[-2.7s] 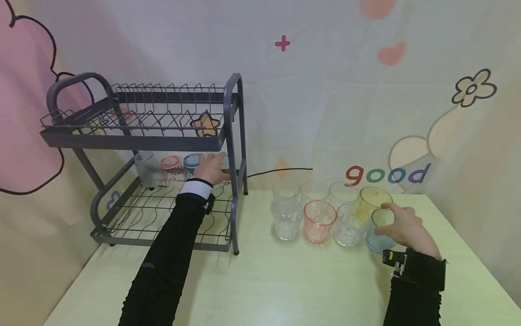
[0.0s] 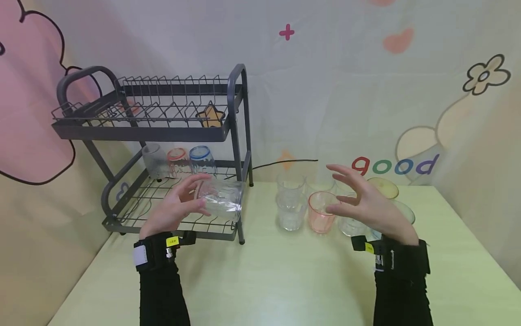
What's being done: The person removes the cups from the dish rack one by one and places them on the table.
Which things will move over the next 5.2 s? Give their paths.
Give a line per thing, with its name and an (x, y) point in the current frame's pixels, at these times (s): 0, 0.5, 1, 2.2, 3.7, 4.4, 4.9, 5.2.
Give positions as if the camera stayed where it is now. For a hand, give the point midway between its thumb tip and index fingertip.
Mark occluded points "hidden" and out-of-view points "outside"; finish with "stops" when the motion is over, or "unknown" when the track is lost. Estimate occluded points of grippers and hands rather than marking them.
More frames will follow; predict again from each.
clear glass cup: (220, 198) (242, 203) (273, 202) (299, 199) (290, 232) stops
left hand: (215, 185) (234, 196) (263, 195) (280, 190) (230, 170) (215, 153) stops
right hand: (326, 186) (304, 192) (292, 200) (304, 196) (289, 223) (287, 225) stops

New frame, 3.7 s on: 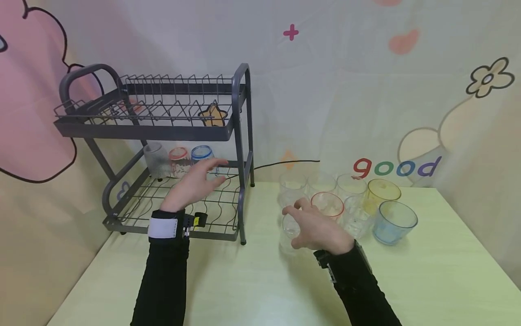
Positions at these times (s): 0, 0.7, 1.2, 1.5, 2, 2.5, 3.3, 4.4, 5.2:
blue-rimmed glass cup: (204, 158) (204, 158) (206, 162) (206, 164) (209, 167) (201, 170) (219, 180) (260, 191) (270, 192)
left hand: (233, 170) (217, 153) (218, 154) (217, 154) (214, 156) (202, 164) (208, 174) (243, 184) (255, 187)
right hand: (291, 224) (289, 226) (286, 228) (285, 227) (291, 215) (295, 207) (290, 194) (276, 194) (279, 191)

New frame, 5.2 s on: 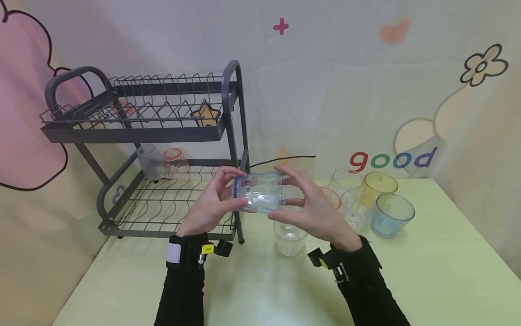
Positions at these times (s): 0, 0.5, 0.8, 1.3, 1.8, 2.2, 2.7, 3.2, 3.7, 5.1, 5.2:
blue-rimmed glass cup: (259, 192) (264, 192) (277, 187) (306, 191) (333, 214) (330, 230) (325, 240) stops
pink glass cup: (177, 162) (177, 162) (177, 162) (177, 162) (177, 162) (176, 161) (175, 160) (175, 160) (174, 163) (195, 184) (198, 187)
left hand: (249, 186) (254, 184) (248, 188) (225, 180) (203, 171) (193, 161) (195, 161) (193, 158) (189, 159) (197, 176) (201, 178)
right hand: (273, 189) (280, 186) (292, 184) (317, 188) (331, 210) (325, 225) (318, 232) (315, 227) (313, 227) (301, 189) (298, 189)

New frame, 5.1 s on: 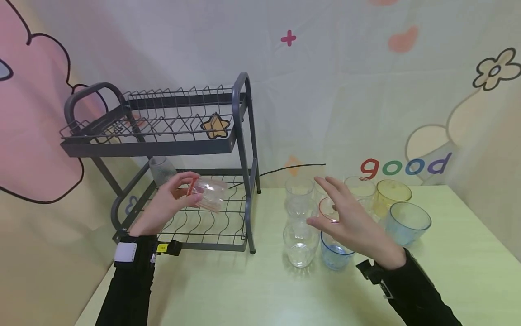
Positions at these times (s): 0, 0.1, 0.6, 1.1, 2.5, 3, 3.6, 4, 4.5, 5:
pink glass cup: (208, 194) (211, 197) (229, 199) (252, 186) (281, 192) (340, 207) (383, 228) (387, 240) (379, 248) (373, 254)
left hand: (208, 185) (211, 187) (227, 189) (245, 178) (255, 186) (217, 182) (201, 182) (184, 172) (174, 165) (175, 161)
right hand: (312, 197) (308, 198) (284, 187) (273, 179) (287, 183) (330, 195) (368, 216) (371, 227) (365, 240) (360, 242)

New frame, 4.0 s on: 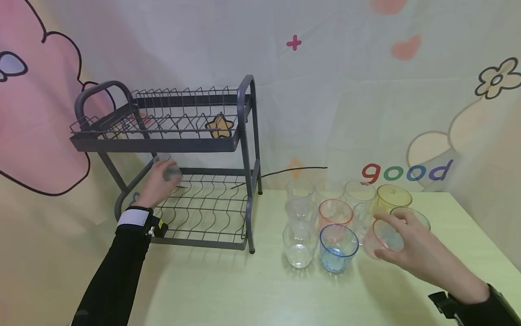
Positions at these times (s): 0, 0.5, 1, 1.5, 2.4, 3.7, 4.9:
pink glass cup: (383, 239) (376, 248) (370, 253) (369, 252) (377, 260) stops
frosted textured glass cup: (168, 170) (169, 170) (171, 169) (171, 171) (174, 169) (208, 191) (281, 216)
left hand: (187, 170) (178, 163) (179, 159) (178, 158) (178, 162) (203, 186) (270, 208)
right hand: (370, 230) (364, 242) (360, 245) (357, 243) (361, 241) (316, 215) (290, 206)

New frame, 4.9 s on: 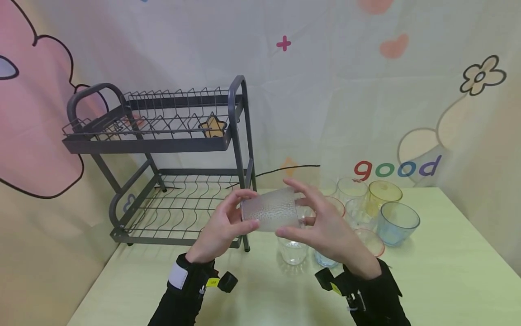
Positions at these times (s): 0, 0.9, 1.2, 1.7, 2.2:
frosted textured glass cup: (270, 210) (331, 210) (384, 214) (410, 238) (403, 247)
left hand: (263, 205) (270, 210) (271, 212) stops
right hand: (282, 203) (334, 202) (377, 206) (399, 224) (391, 232)

